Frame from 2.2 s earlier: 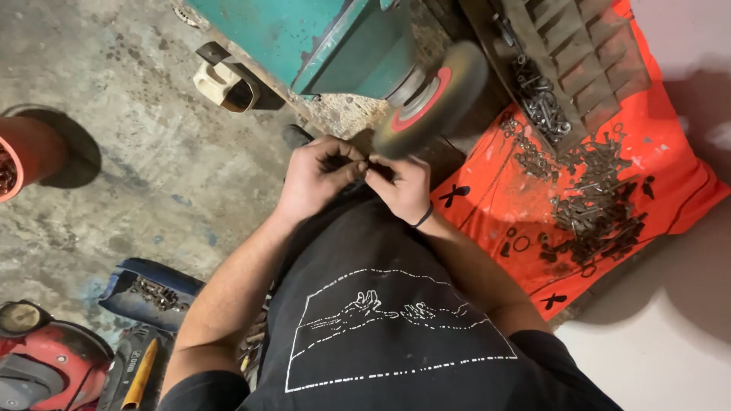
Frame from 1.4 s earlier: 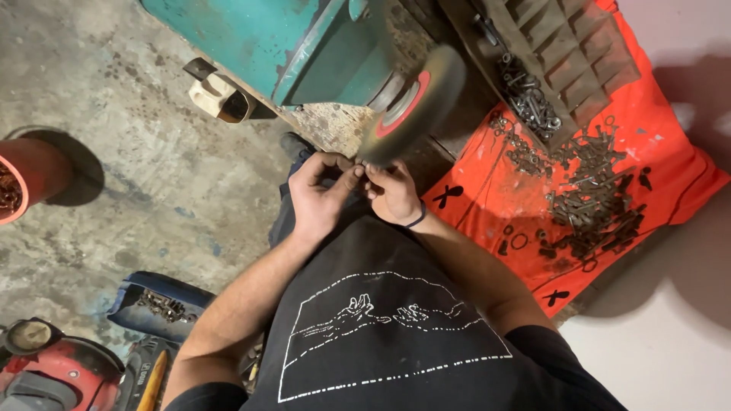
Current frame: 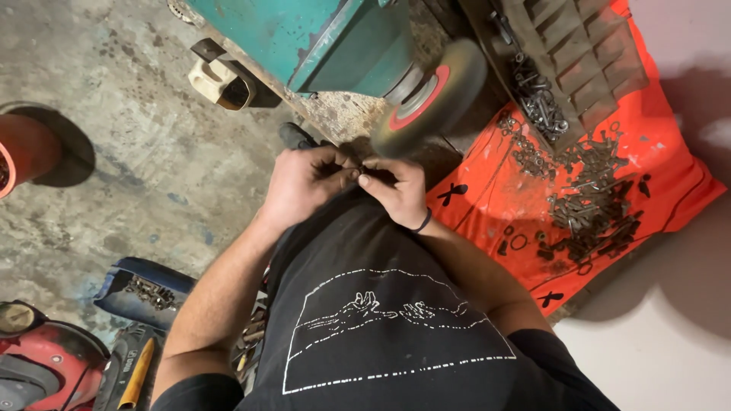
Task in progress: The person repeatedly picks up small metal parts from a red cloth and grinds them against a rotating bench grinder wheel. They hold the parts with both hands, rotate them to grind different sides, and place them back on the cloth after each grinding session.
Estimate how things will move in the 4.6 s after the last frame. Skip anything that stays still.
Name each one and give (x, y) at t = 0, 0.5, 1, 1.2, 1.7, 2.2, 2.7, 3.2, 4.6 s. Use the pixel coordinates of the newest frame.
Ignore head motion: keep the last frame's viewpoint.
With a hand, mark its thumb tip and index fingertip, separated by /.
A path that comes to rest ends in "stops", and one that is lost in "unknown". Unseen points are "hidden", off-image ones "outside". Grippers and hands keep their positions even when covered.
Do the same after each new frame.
small steel nut: (360, 170) (368, 159) (368, 156) (370, 156) (359, 165) (369, 156) (370, 156) (373, 154) (369, 160)
left hand: (352, 175)/(349, 167) (361, 165)/(358, 157) (364, 163)/(360, 154) (366, 160)/(362, 151) (347, 177)/(347, 166) (363, 163)/(361, 156) (366, 163)/(362, 155) (368, 160)/(365, 155) (360, 167)/(358, 157)
right hand: (363, 176)/(366, 164) (376, 161)/(376, 161) (376, 159)/(376, 157) (377, 159)/(380, 158) (365, 171)/(362, 162) (375, 158)/(378, 155) (377, 162)/(382, 161) (379, 160)/(384, 158) (373, 164)/(366, 165)

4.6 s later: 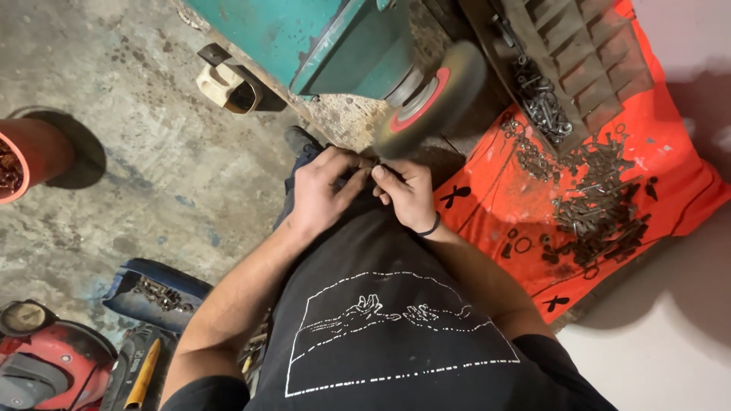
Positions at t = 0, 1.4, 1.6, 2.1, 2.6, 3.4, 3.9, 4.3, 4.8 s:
small steel nut: (372, 166) (378, 162) (378, 160) (374, 162) (387, 193) (380, 163) (376, 164) (382, 169) (460, 158)
left hand: (363, 172)/(361, 163) (372, 163)/(371, 165) (372, 162)/(372, 161) (370, 165)/(371, 163) (379, 201)/(382, 181) (374, 164)/(372, 163) (373, 165)/(370, 169) (375, 172)/(371, 174) (413, 210)/(419, 187)
right hand: (377, 169)/(370, 170) (382, 163)/(380, 165) (383, 163)/(382, 166) (378, 162)/(374, 162) (383, 199)/(383, 187) (388, 165)/(383, 159) (383, 166)/(380, 164) (388, 174)/(386, 168) (462, 164)/(469, 159)

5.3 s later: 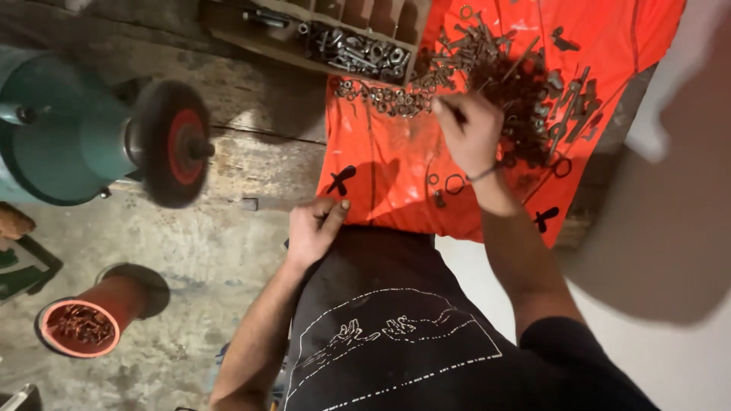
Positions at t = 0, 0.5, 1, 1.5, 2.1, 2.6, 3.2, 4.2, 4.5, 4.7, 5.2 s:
small steel nut: hidden hidden (408, 116) (380, 175) (299, 199) (283, 200) (280, 193) (285, 192) stops
left hand: (344, 203)/(330, 220) (379, 162)/(377, 155) (375, 174)/(374, 170) (374, 185)/(374, 173) (304, 205)/(301, 199) (285, 204)/(285, 198) (277, 196)/(284, 192) (282, 194)/(290, 192) stops
right hand: (438, 102)/(442, 98) (447, 134)/(450, 129) (415, 120)/(417, 112) (393, 172)/(390, 167) (303, 204)/(299, 196) (282, 202)/(278, 195) (281, 195)/(279, 187) (282, 190)/(285, 184) stops

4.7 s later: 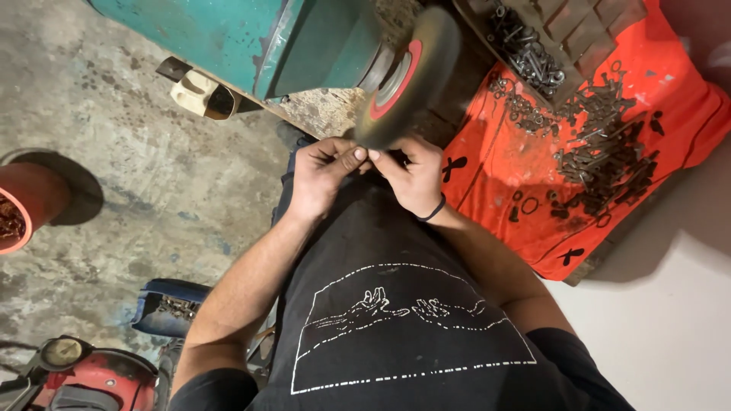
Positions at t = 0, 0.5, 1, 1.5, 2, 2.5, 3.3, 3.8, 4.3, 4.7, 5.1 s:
left hand: (360, 153)/(364, 153) (362, 151)/(363, 153) (361, 156)/(364, 152) (362, 155)/(362, 159) (362, 157)/(363, 156) (363, 156)/(363, 158) (365, 157)/(362, 161) (366, 155)/(364, 156) (365, 155)/(363, 160) (359, 157)/(351, 152) (363, 157)/(348, 152)

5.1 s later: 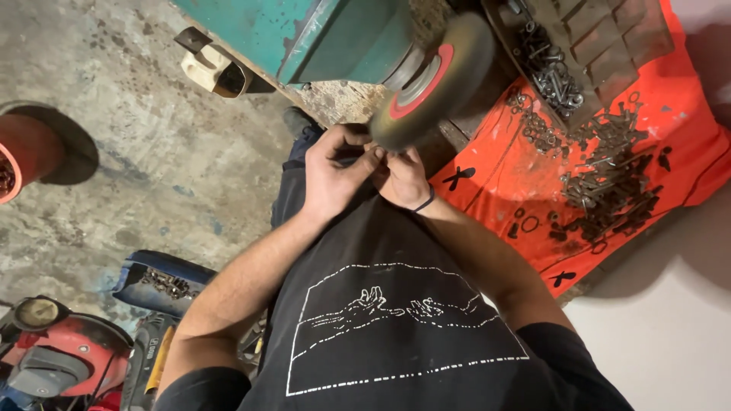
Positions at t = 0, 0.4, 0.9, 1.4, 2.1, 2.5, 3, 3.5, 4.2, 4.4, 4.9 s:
left hand: (378, 153)/(363, 146) (381, 151)/(367, 147) (377, 151)/(367, 147) (376, 146)/(368, 143) (374, 161)/(371, 154) (367, 167)/(368, 155) (364, 158)/(363, 148) (371, 169)/(373, 141) (369, 163)/(372, 138) (370, 165)/(371, 140) (367, 157)/(370, 138)
right hand: (387, 152)/(383, 142) (388, 148)/(384, 142) (387, 149)/(382, 144) (387, 144)/(381, 144) (387, 154)/(382, 155) (378, 162)/(384, 156) (388, 153)/(381, 158) (394, 149)/(389, 154) (392, 148)/(389, 147) (393, 147)/(387, 145) (394, 146)/(383, 151)

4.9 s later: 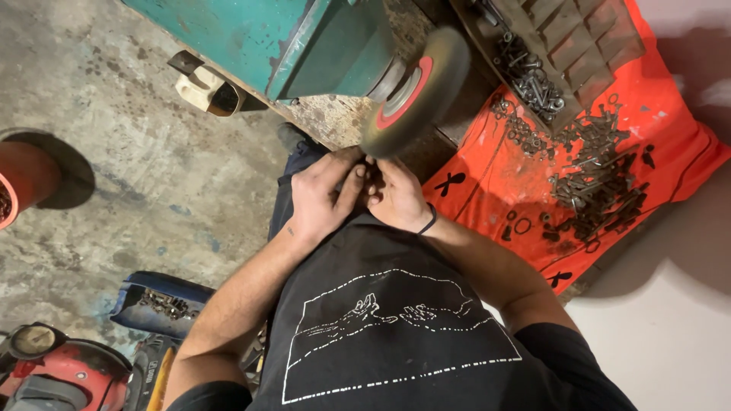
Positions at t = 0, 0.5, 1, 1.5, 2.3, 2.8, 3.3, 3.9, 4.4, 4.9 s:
small steel nut: (369, 159) (366, 162) (367, 162) (371, 161) (370, 161) (372, 160) (371, 159) (368, 155) (362, 150) (478, 115)
left hand: (360, 167)/(361, 149) (356, 163)/(359, 156) (357, 167)/(357, 155) (362, 162)/(356, 162) (363, 160)/(357, 159) (365, 160)/(359, 157) (364, 158)/(359, 160) (359, 156)/(354, 156) (354, 152)/(352, 152) (361, 186)/(361, 182)
right hand: (386, 156)/(375, 161) (376, 162)/(373, 162) (379, 163)/(377, 164) (383, 161)/(374, 163) (384, 158)/(374, 162) (384, 156)/(375, 162) (385, 153)/(376, 156) (380, 149)/(370, 159) (375, 147)/(367, 149) (482, 119)/(470, 119)

